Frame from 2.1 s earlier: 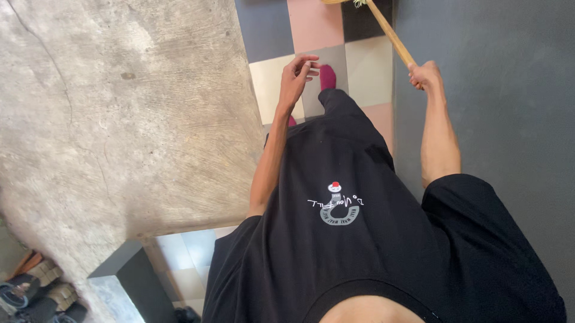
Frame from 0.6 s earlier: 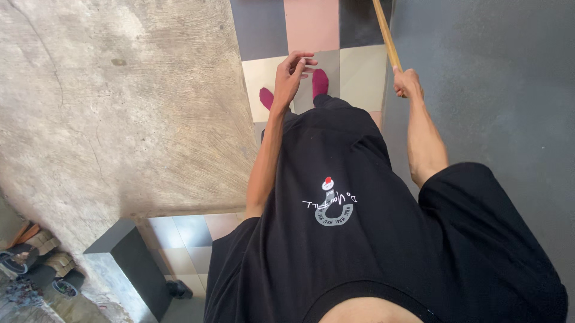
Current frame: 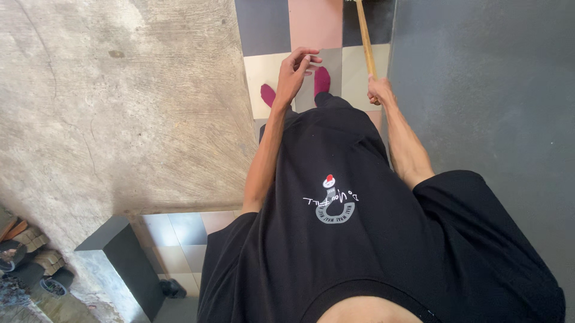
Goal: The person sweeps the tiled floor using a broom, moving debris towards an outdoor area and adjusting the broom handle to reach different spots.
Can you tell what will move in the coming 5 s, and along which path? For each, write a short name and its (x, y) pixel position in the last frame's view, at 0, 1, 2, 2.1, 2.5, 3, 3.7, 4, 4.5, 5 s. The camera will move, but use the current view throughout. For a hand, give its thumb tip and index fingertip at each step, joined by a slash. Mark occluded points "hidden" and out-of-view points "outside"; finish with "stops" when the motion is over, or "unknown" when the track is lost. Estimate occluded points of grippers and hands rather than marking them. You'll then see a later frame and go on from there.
straw broom with wooden handle: (362, 20) (240, 36) (351, 17) (333, 18) (251, 23) (338, 33) (272, 16) (234, 36) (290, 17) (379, 19)
left hand: (308, 56)/(317, 53) (243, 77)/(251, 71) (270, 59)/(280, 55) (268, 61)/(278, 56) (262, 64)/(270, 59) (275, 57)/(285, 52) (275, 59)/(284, 53) (272, 64)/(278, 70) (315, 61)/(312, 60) (366, 63)/(360, 64)
right hand: (369, 71)/(369, 90) (281, 65)/(295, 77) (360, 62)/(358, 81) (340, 55)/(339, 72) (309, 59)/(321, 73) (356, 93)/(356, 110) (312, 51)/(316, 63) (302, 68)/(310, 87) (307, 77)/(308, 90) (359, 66)/(350, 73)

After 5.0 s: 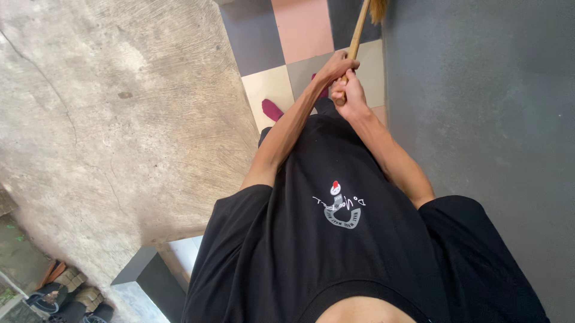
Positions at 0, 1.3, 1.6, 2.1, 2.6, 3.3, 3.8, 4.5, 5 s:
straw broom with wooden handle: (361, 20) (260, 31) (324, 6) outside outside outside outside outside outside
left hand: (356, 63)/(351, 66) (301, 67)/(301, 74) (331, 50)/(327, 58) (331, 9)/(328, 18) (286, 12)/(288, 24) outside outside outside outside
right hand: (350, 68)/(342, 77) (302, 75)/(303, 87) (328, 54)/(321, 69) (327, 13)/(324, 25) (292, 14)/(296, 25) outside outside outside outside

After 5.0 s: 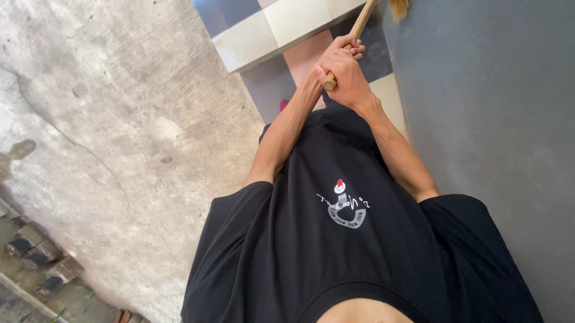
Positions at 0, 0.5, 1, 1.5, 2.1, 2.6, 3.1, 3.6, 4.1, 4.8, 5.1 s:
straw broom with wooden handle: (365, 14) outside outside outside outside (247, 7) outside outside outside outside outside
left hand: (358, 41)/(354, 43) (381, 6)/(377, 13) (396, 0)/(394, 6) (392, 8)/(392, 14) outside/(342, 7) (289, 5)/(294, 15) outside/(301, 5) outside outside outside outside
right hand: (319, 69)/(326, 71) (383, 2)/(386, 10) outside (407, 3)/(415, 8) outside outside/(316, 2) (288, 7)/(303, 8) outside outside outside outside

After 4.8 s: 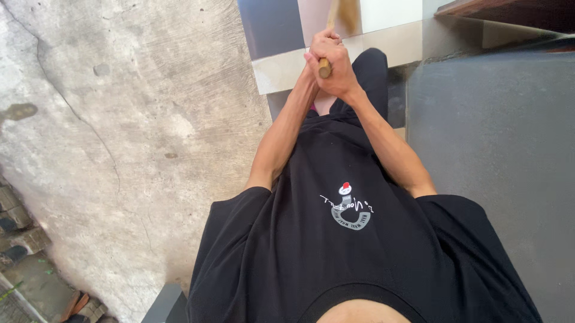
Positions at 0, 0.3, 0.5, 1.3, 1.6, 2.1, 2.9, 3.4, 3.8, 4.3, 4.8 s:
straw broom with wooden handle: (333, 13) (270, 32) (273, 20) outside outside outside outside outside outside outside outside
left hand: (334, 34)/(333, 38) (314, 38)/(319, 44) (318, 32)/(320, 40) outside outside outside outside outside outside outside outside
right hand: (308, 55)/(318, 62) (320, 46)/(320, 59) (327, 38)/(327, 52) outside outside outside outside outside outside outside outside

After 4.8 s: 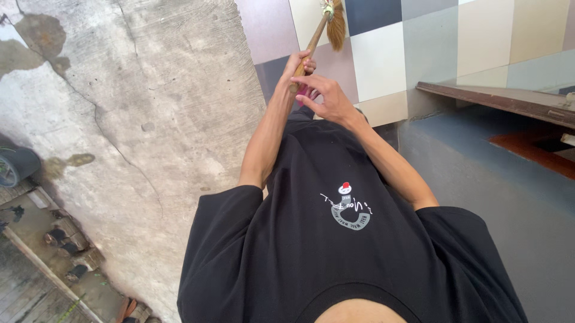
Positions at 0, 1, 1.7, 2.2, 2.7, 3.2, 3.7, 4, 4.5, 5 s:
straw broom with wooden handle: (321, 27) (302, 24) (283, 10) outside outside outside outside outside outside outside
left hand: (311, 47)/(308, 54) (301, 49)/(300, 61) (312, 13)/(317, 14) outside outside outside outside outside outside outside
right hand: (299, 97)/(292, 78) (296, 85)/(292, 71) (342, 15)/(341, 13) outside outside outside outside outside outside outside

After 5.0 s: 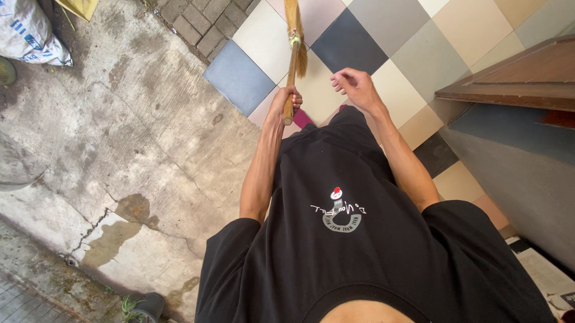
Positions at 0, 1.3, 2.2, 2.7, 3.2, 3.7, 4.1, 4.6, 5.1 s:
straw broom with wooden handle: (294, 54) (263, 63) (313, 44) (303, 26) (394, 59) (343, 22) outside (413, 42) (375, 2)
left hand: (297, 91)/(292, 93) (257, 107)/(254, 111) (317, 64)/(315, 66) (287, 58)/(287, 61) (363, 70)/(359, 68) (347, 41)/(344, 43) (327, 35)/(324, 37) (384, 51)/(385, 53) (380, 23)/(378, 25)
right hand: (338, 76)/(333, 79) (346, 66)/(339, 70) (409, 68)/(397, 70) (422, 63)/(410, 66) (437, 71)/(424, 73) (452, 91)/(439, 91) (447, 77)/(433, 78) (452, 81)/(439, 81) (459, 78)/(444, 79)

